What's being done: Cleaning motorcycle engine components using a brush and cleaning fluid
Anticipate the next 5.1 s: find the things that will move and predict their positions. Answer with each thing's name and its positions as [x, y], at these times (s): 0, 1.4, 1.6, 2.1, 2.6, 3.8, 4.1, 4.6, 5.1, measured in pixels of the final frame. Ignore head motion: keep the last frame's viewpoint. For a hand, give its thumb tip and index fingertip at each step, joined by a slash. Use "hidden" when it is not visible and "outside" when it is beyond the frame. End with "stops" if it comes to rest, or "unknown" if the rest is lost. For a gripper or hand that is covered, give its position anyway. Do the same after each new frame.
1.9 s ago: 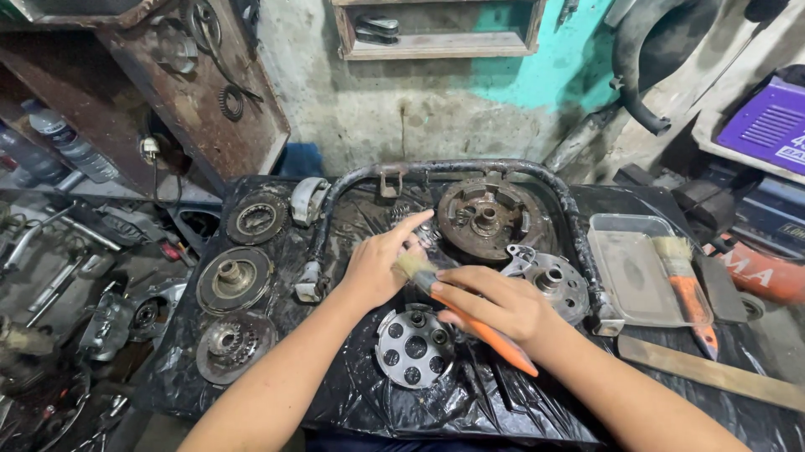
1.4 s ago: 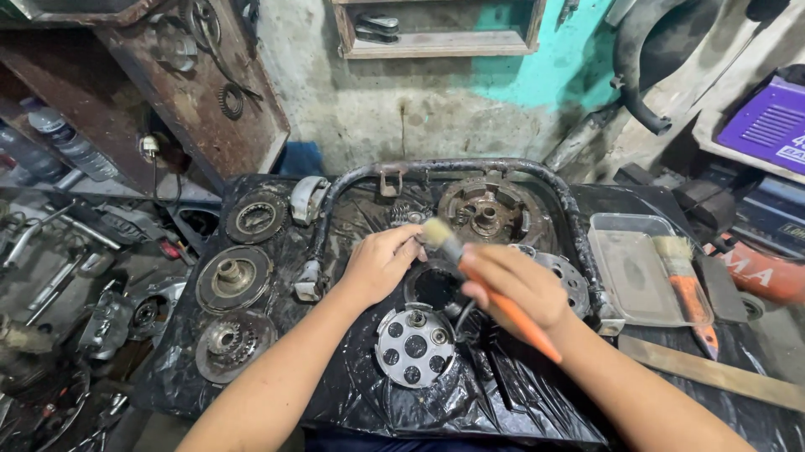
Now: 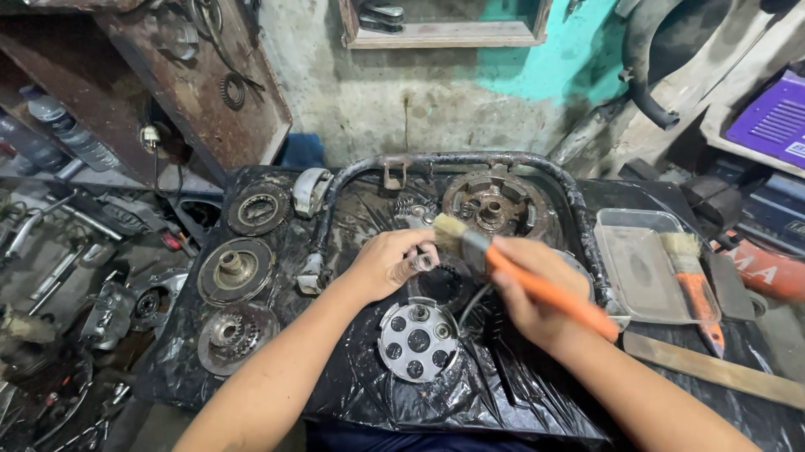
orange-handled paintbrush: [518, 272] [514, 242] [514, 245] [517, 278] [521, 275] [504, 280] [511, 272] [495, 293] [500, 293]
small metal coil spring: [418, 262] [418, 263] [418, 264] [418, 257] [424, 258] [416, 255] [423, 243] stops
left hand: [432, 266]/[446, 243] [436, 280]/[442, 253] [433, 281]/[439, 252] [426, 262]/[447, 244] [430, 271]/[439, 201] [440, 266]/[426, 183] [420, 243]/[425, 189] [420, 246]/[454, 238] [419, 244]/[441, 208]
right hand: [494, 275]/[494, 246] [515, 228]/[494, 230] [509, 231]/[492, 230] [496, 272]/[485, 251] [498, 269]/[493, 250] [478, 280]/[473, 262] [488, 272]/[485, 243] [469, 291]/[468, 265] [475, 293]/[474, 264]

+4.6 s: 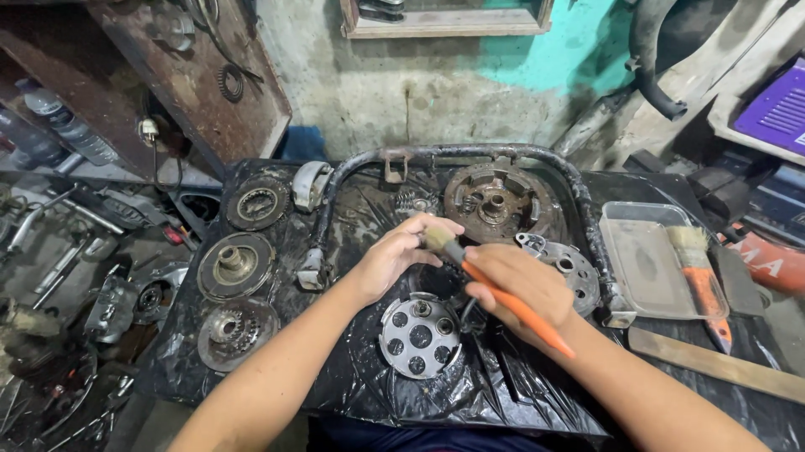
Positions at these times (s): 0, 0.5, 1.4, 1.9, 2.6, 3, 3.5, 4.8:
orange-handled paintbrush: [496, 290] [501, 290] [484, 293] [484, 289] [530, 269] [521, 257] [525, 256] [541, 259]
small metal coil spring: [423, 240] [423, 238] hidden hidden [434, 250] [440, 250] [431, 239] [419, 230]
left hand: [420, 241]/[454, 233] [419, 240]/[441, 203] [421, 247]/[439, 189] [423, 243]/[436, 191] [436, 259]/[438, 196] [440, 260]/[429, 182] [430, 246]/[422, 181] [413, 237]/[447, 204]
right hand: [469, 288]/[469, 261] [475, 290]/[475, 261] [457, 281]/[455, 263] [461, 280]/[457, 263] [504, 268]/[499, 240] [499, 253]/[492, 236] [501, 247]/[494, 229] [519, 257]/[523, 228]

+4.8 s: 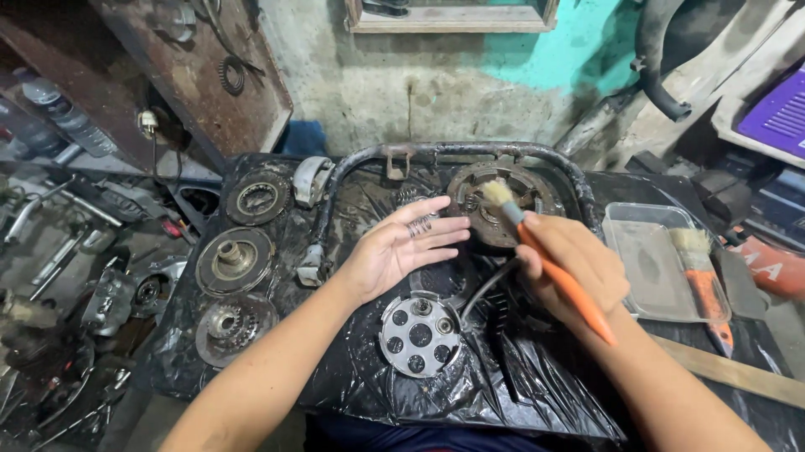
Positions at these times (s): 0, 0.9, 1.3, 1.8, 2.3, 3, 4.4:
orange-handled paintbrush: [545, 257] [485, 310] [542, 250] [537, 256] [535, 260] [535, 258] [596, 224]
small metal coil spring: [420, 227] [434, 238] [421, 269] hidden hidden hidden hidden
left hand: [414, 234]/[449, 201] [433, 242]/[468, 230] [425, 275]/[437, 267] [447, 300]/[439, 317] [467, 296]/[449, 320] [448, 326]/[446, 332] [450, 319]/[455, 299]
right hand: [522, 256]/[527, 226] [458, 299]/[455, 279] [518, 244]/[522, 222] [511, 242]/[516, 224] [508, 246]/[512, 231] [511, 245]/[518, 228] [569, 211]/[563, 209]

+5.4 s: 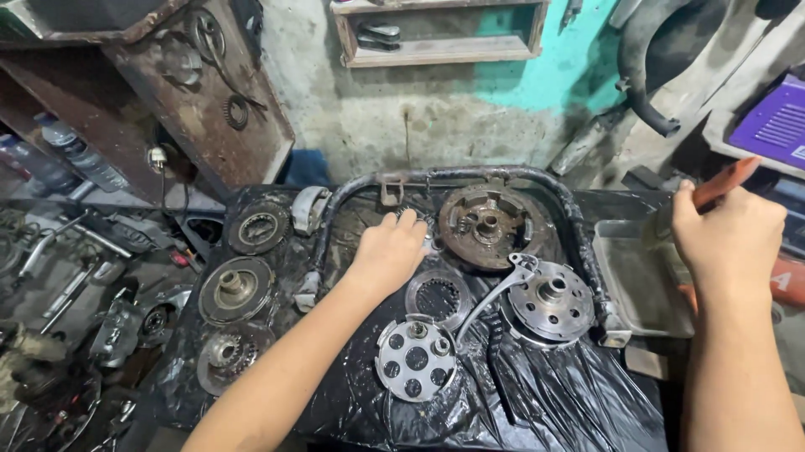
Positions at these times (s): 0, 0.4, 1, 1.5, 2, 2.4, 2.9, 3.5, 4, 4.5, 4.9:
orange-handled paintbrush: [702, 195] [691, 195] [689, 198] [669, 205] [664, 198] [517, 253] [501, 275] [528, 270] [521, 262] [518, 259] [526, 253]
small metal bolt: hidden hidden [425, 241] [418, 247] [450, 250] [442, 249] hidden hidden hidden [453, 248] hidden
left hand: [428, 250]/[416, 233] [428, 244]/[424, 230] [439, 251]/[426, 237] [422, 251]/[427, 237] [448, 263]/[459, 241] [441, 251]/[452, 234] [441, 246]/[453, 232] [447, 251]/[457, 231] [447, 250]/[457, 231] [450, 253]/[458, 236] [453, 258]/[460, 238]
right hand: [686, 183]/[707, 209] [674, 185]/[689, 203] [672, 196]/[683, 224] [652, 206]/[668, 233] [644, 173]/[642, 173] [497, 252]/[495, 230] [469, 272]/[467, 242] [489, 261]/[505, 273] [483, 261]/[488, 261] [481, 260]/[488, 262] [489, 253]/[494, 256]

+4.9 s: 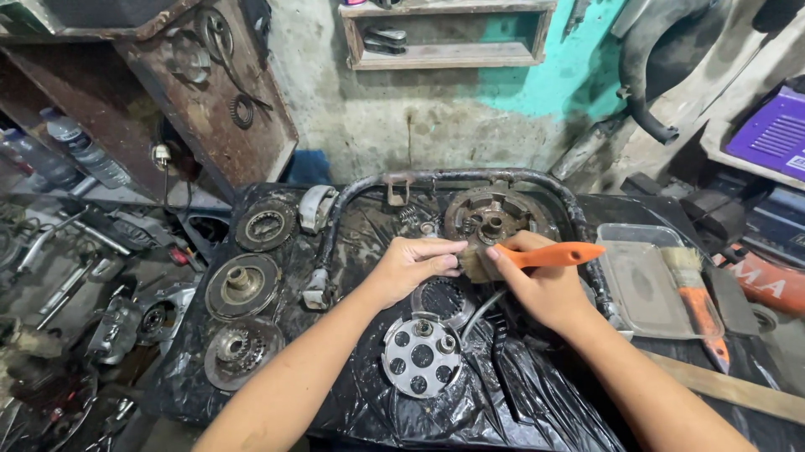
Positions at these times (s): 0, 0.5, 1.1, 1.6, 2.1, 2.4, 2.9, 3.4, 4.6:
orange-handled paintbrush: [528, 257] [526, 260] [536, 261] [528, 266] [538, 266] [529, 269] [520, 270] stops
right hand: [492, 257]/[497, 260] [491, 258]/[495, 264] [497, 253]/[503, 262] [490, 263]/[493, 265] [499, 258]/[501, 265] [496, 259]/[495, 260] [486, 264]/[486, 256] [478, 266]/[480, 260] [485, 268]/[484, 263]

